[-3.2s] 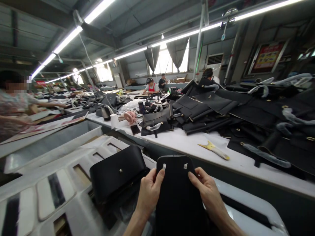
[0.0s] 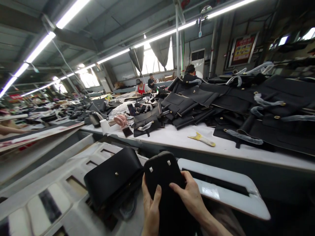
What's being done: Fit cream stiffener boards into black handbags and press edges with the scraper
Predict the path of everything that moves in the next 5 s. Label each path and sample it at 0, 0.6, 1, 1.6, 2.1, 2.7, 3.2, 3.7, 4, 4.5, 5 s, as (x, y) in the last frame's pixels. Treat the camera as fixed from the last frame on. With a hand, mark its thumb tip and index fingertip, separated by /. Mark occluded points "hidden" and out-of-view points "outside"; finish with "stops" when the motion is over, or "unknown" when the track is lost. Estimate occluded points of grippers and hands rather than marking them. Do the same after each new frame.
black handbag with metal base studs: (167, 191) (165, 183) (160, 184) (154, 192) (153, 198) (160, 200) (161, 196) (167, 207) (166, 198) (165, 193) (165, 192)
left hand: (154, 183)/(144, 172) (153, 179)/(145, 168) (141, 160)/(148, 161) (159, 168)/(167, 155) (162, 171)/(170, 159) (165, 176)/(172, 159) (164, 179)/(173, 161) (164, 176)/(173, 160) (155, 156)/(164, 156) (147, 181)/(153, 159) (159, 170)/(152, 161)
right hand: (172, 183)/(175, 178) (168, 169)/(174, 151) (162, 165)/(158, 158) (160, 177)/(155, 176) (161, 186)/(157, 184) (166, 184)/(161, 184) (173, 221)/(162, 219) unknown

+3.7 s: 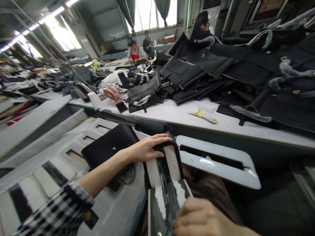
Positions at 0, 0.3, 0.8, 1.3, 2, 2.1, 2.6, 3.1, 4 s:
black handbag with metal base studs: (166, 187) (165, 179) (164, 174) (163, 170) (157, 165) (159, 165) (156, 166) (158, 165) (159, 168)
left hand: (163, 156)/(173, 140) (153, 137)/(164, 136) (144, 166)/(150, 139) (157, 150)/(149, 140) (150, 147)/(144, 140) (151, 147)/(145, 140) (151, 147)/(145, 139) (141, 147)/(143, 149) (144, 145)/(148, 148)

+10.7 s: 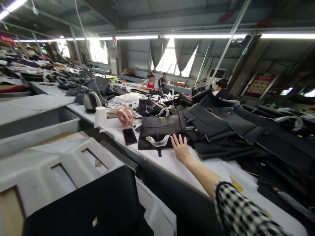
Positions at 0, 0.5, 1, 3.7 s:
black handbag shell with wrapped handle and cream lining: (161, 132) (161, 130) (194, 115) hidden
right hand: (178, 149)/(171, 138) (174, 136)/(171, 133) (224, 92)/(230, 94) unknown

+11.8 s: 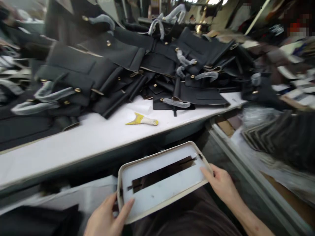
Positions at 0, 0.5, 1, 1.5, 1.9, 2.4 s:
black handbag shell with wrapped handle and cream lining: (162, 182) (171, 176) (162, 181) (161, 176) (164, 177) (171, 176)
left hand: (132, 200)/(126, 202) (128, 199)/(125, 200) (125, 182)/(118, 179) (129, 167)/(127, 175) (128, 165)/(126, 175) (126, 176)/(127, 172)
right hand: (203, 169)/(202, 172) (200, 170)/(202, 169) (201, 163)/(198, 162) (199, 157)/(195, 155) (189, 143)/(186, 147) (189, 146)/(188, 146)

